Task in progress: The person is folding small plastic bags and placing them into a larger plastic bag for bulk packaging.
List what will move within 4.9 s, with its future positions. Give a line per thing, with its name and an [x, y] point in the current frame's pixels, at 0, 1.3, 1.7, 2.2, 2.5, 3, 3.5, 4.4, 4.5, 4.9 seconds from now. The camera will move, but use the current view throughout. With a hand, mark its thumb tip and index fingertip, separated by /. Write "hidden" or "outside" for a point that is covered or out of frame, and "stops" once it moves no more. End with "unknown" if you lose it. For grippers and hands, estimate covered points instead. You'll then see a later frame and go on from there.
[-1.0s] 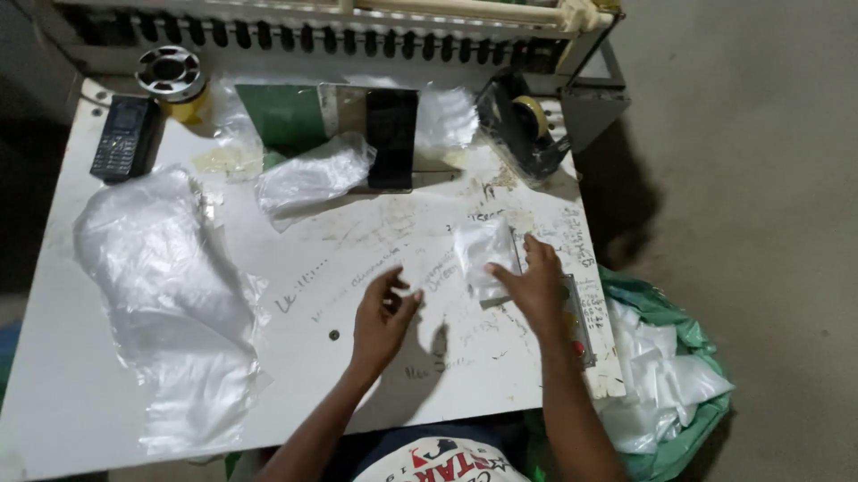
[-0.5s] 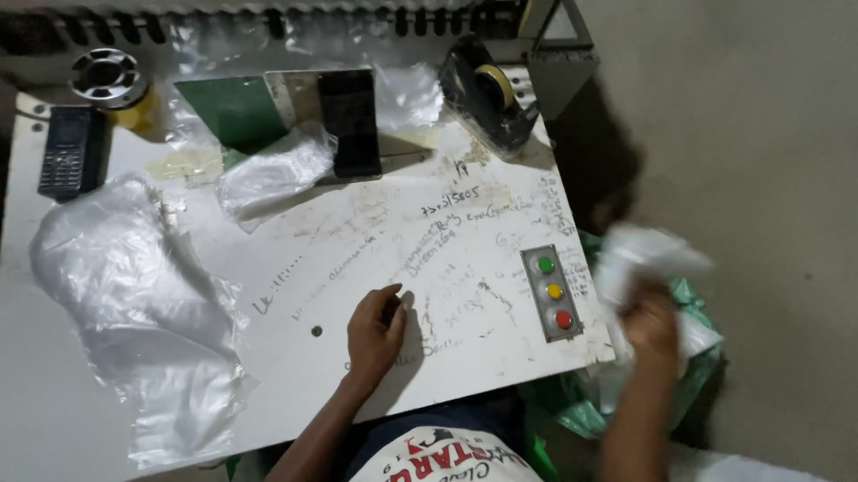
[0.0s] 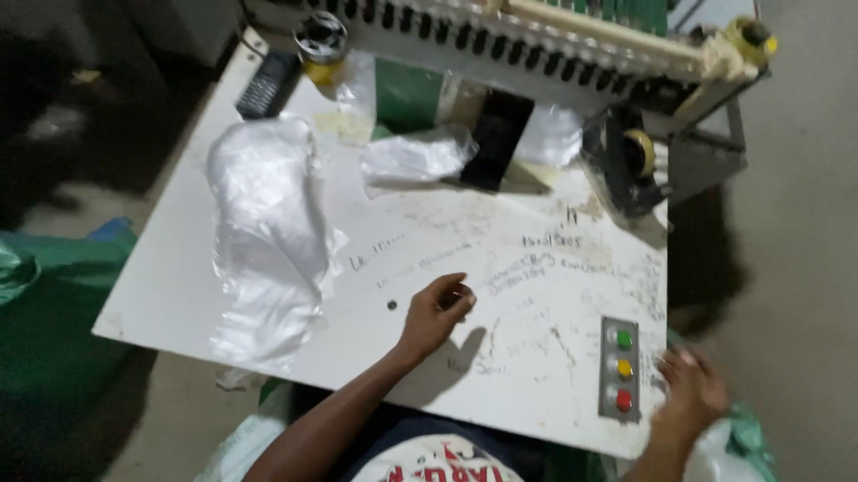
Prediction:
stack of small plastic bags: [355, 88] [369, 55] [390, 176] [484, 350] [502, 297] [470, 278] [471, 291] [534, 315] [591, 317] [512, 329]
stack of small plastic bags: [551, 135] [541, 124] [569, 220] [578, 229] stops
single clear plastic bag: hidden hidden hidden hidden hidden hidden hidden [417, 290] [455, 312] [489, 290]
left hand: [468, 294]/[464, 274] [372, 73]/[352, 65] [391, 194]/[384, 175] [482, 308]/[479, 321] [464, 284]/[484, 283] [468, 269]/[457, 246] [465, 282]/[459, 281] [401, 288]/[400, 276] [449, 281]/[449, 297] [458, 295]/[458, 301]
right hand: [684, 353]/[697, 354] [542, 141]/[558, 138] [540, 296]/[557, 230] [496, 316]/[490, 302] [506, 299]/[505, 288] [464, 325]/[481, 268] [468, 307]/[483, 284] [533, 329]/[542, 306] [589, 321]/[601, 304] [535, 360]/[510, 319]

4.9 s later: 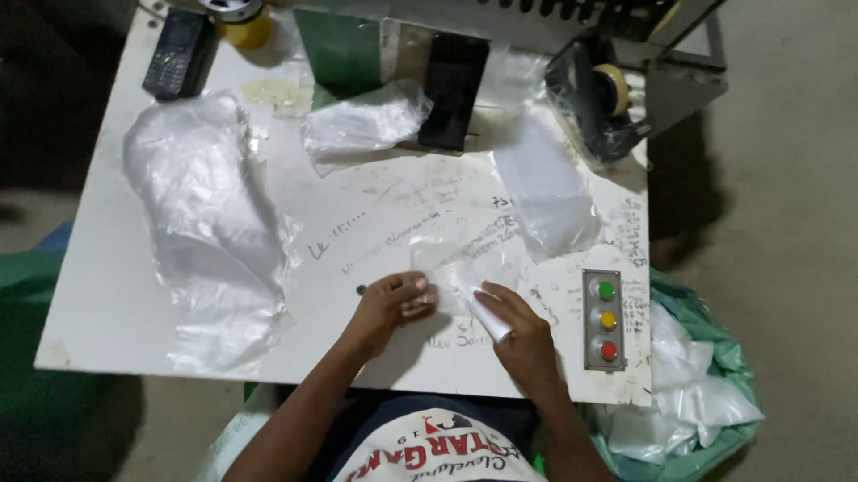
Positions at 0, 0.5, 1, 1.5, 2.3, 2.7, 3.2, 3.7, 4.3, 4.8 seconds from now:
stack of small plastic bags: [483, 303] [484, 297] [504, 275] [461, 281] [436, 232] [392, 248] [367, 253] [396, 235] [370, 226] [370, 226]
stack of small plastic bags: [544, 185] [544, 185] [544, 185] [544, 185] [544, 185] [544, 185] [544, 185] [544, 185] [521, 201] [529, 291]
single clear plastic bag: [453, 268] [454, 267] [452, 277] [456, 258] [438, 236] [399, 249] [383, 253] [399, 239] [372, 227] [372, 227]
left hand: [420, 278]/[423, 282] [436, 272]/[429, 268] [421, 261]/[435, 247] [423, 263]/[441, 246] [448, 270]/[448, 270] [443, 296]/[446, 301] [380, 250]/[382, 218] [376, 248]/[366, 216] [416, 270]/[394, 236] [492, 268]/[495, 261]
right hand: [508, 332]/[477, 295] [479, 302]/[487, 274] [491, 285]/[501, 263] [461, 280]/[446, 257] [465, 259]/[461, 258] [449, 248]/[440, 254] [450, 214]/[453, 191] [422, 232]/[422, 201] [514, 203]/[537, 185] [531, 278]/[522, 270]

